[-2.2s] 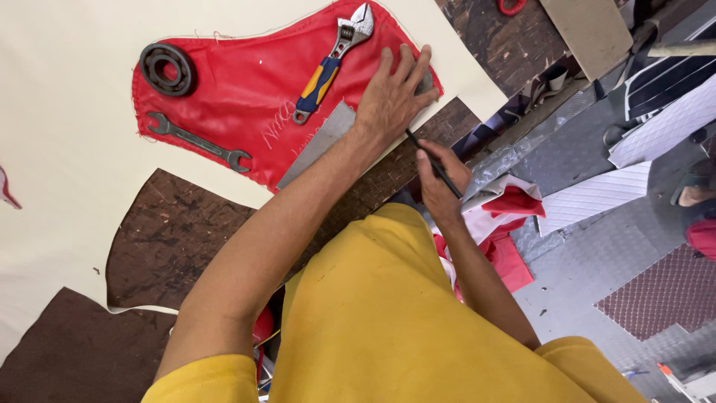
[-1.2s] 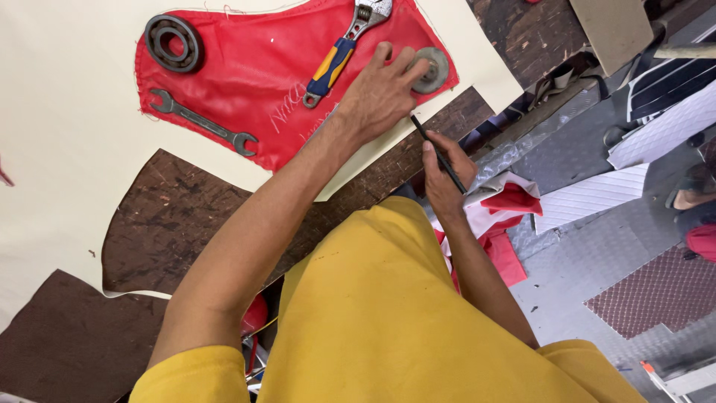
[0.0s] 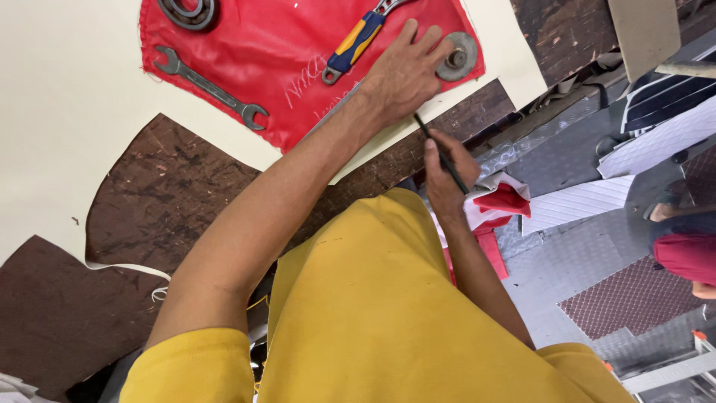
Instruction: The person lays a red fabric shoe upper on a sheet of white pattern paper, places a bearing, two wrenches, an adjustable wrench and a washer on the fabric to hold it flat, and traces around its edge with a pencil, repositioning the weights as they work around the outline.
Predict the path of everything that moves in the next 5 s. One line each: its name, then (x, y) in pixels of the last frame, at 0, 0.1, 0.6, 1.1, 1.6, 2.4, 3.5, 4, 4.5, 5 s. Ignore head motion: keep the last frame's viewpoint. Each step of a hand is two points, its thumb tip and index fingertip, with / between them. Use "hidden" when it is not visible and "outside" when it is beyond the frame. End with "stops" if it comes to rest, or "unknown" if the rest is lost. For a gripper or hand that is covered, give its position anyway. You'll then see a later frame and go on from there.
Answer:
black pencil: (442, 153) (443, 153) (426, 161) (435, 157) (418, 164) (399, 173) (394, 173) (384, 181) (384, 179) (377, 183)
left hand: (419, 90)/(412, 88) (421, 89)/(415, 89) (417, 87)/(414, 86) (386, 106)/(381, 107) (387, 103)/(382, 104) (382, 107)/(379, 109) (360, 124)/(359, 119) (359, 121)/(356, 123) (328, 146)/(325, 150) (325, 139)/(332, 128)
right hand: (431, 142)/(433, 130) (433, 139)/(435, 129) (414, 148)/(418, 138) (423, 144)/(426, 134) (410, 151)/(412, 141) (389, 162)/(392, 154) (384, 161)/(385, 153) (372, 169)/(374, 161) (372, 168)/(374, 159) (365, 172)/(367, 164)

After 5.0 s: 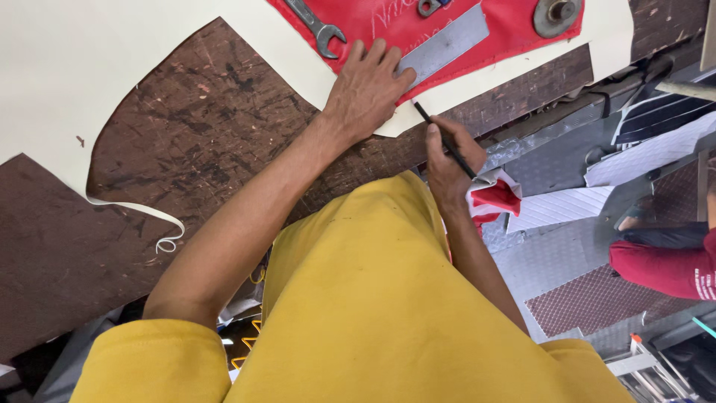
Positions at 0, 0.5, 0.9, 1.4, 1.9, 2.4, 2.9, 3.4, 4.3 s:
black pencil: (444, 140) (436, 145) (426, 151) (417, 156) (413, 161) (416, 157) (405, 165) (450, 158) (600, 11)
left hand: (391, 85)/(403, 73) (376, 108)/(383, 80) (377, 117)/(379, 76) (377, 123)/(368, 78) (378, 122)/(367, 82) (377, 122)/(367, 79) (379, 122)/(369, 76) (370, 128)/(359, 102) (416, 68)/(405, 40)
right hand: (433, 126)/(436, 117) (424, 132)/(425, 123) (415, 139)/(416, 129) (406, 145)/(407, 136) (401, 149)/(403, 140) (403, 147)/(405, 139) (393, 155)/(394, 145) (440, 150)/(438, 135) (557, 8)/outside

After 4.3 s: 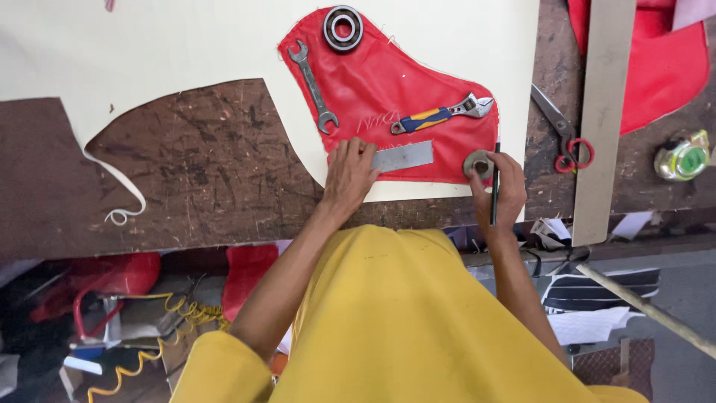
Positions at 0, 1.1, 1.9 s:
left hand: (376, 172)/(373, 151) (380, 165)/(378, 144) (344, 155)/(336, 140)

